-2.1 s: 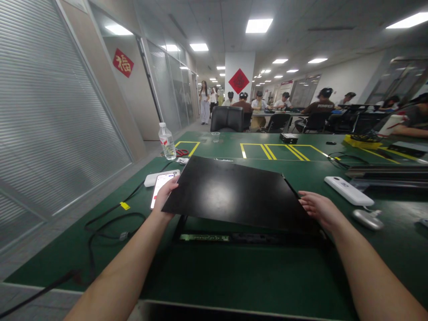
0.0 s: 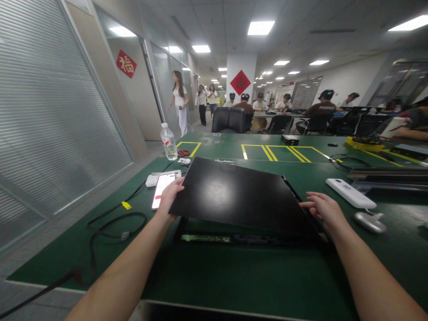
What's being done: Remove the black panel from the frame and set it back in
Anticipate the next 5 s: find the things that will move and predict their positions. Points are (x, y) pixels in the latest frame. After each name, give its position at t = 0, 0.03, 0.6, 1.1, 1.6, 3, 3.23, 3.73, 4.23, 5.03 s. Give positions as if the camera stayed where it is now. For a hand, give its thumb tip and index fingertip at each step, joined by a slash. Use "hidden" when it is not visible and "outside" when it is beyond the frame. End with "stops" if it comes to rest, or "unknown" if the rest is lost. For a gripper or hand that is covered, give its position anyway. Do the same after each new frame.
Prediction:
left hand: (185, 187)/(189, 178) (185, 187)/(189, 178) (188, 189)/(192, 181) (189, 191)/(192, 183) (194, 187)/(193, 182) (197, 191)/(195, 184) (197, 191)/(195, 184) (199, 192)/(196, 185) (199, 193)/(197, 187) (200, 195)/(198, 189)

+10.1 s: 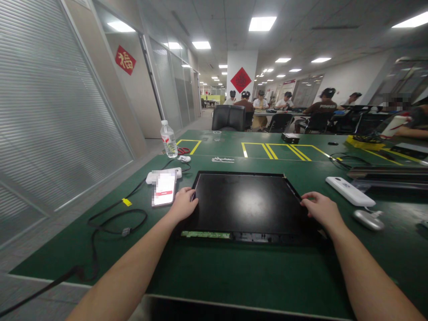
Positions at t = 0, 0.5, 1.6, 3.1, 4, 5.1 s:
left hand: (196, 199)/(196, 192) (204, 223)/(209, 216) (204, 229)/(210, 222) (189, 201)/(185, 206) (187, 196)/(184, 201) (194, 185)/(192, 188)

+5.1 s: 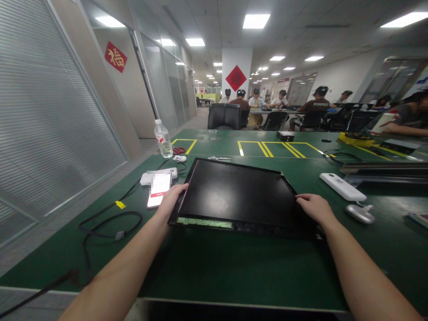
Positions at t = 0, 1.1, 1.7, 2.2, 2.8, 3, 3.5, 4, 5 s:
flat black panel: (238, 193) (240, 192) (240, 191) (240, 192) (240, 192) (240, 191) (239, 190) (239, 186) (245, 182)
left hand: (189, 185)/(188, 189) (194, 186)/(192, 183) (191, 186)/(193, 182) (195, 185)/(196, 182) (195, 186)/(196, 180) (194, 185)/(197, 177) (195, 189)/(197, 174) (196, 188)/(196, 171) (183, 183)/(188, 170)
right hand: (298, 199)/(294, 199) (297, 199)/(293, 199) (298, 199)/(294, 196) (299, 199)/(295, 196) (298, 199)/(294, 197) (298, 199)/(293, 197) (297, 199)/(293, 195) (297, 193)/(294, 195) (307, 186)/(295, 184)

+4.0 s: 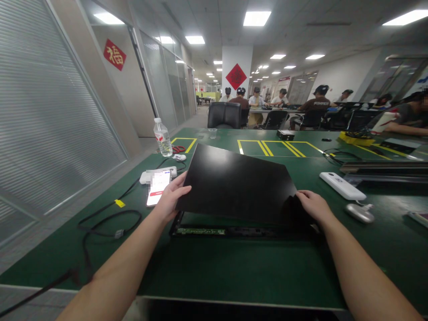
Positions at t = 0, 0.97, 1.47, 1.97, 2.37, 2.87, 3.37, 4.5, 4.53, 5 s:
flat black panel: (239, 185) (244, 181) (259, 182) (311, 172) (332, 178) (329, 178) (324, 178) (322, 178) (322, 178) (312, 177)
left hand: (195, 187)/(195, 169) (182, 182)/(187, 169) (189, 181)/(191, 176) (198, 198)/(198, 192) stops
right hand: (296, 192)/(294, 194) (307, 185)/(294, 183) unknown

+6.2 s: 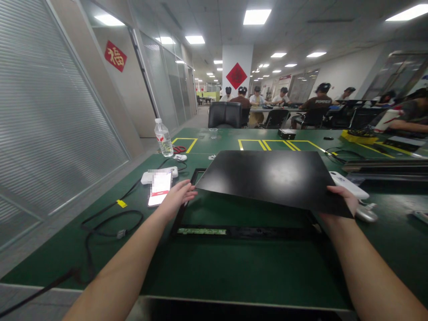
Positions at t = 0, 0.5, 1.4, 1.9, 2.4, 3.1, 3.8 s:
flat black panel: (274, 179) (257, 184) (230, 186) (225, 185) (229, 188) (237, 190) (239, 192)
left hand: (192, 185)/(191, 181) (189, 182)/(195, 180) (175, 179)/(176, 173) (175, 179)/(178, 171) (182, 182)/(185, 174) (188, 186)/(192, 175) (191, 187)/(195, 177)
right hand: (328, 188)/(326, 179) (317, 188)/(315, 185) (290, 191)/(284, 192) (298, 189)/(293, 183) (300, 188)/(298, 186) (304, 189)/(302, 188) (303, 192)/(303, 189)

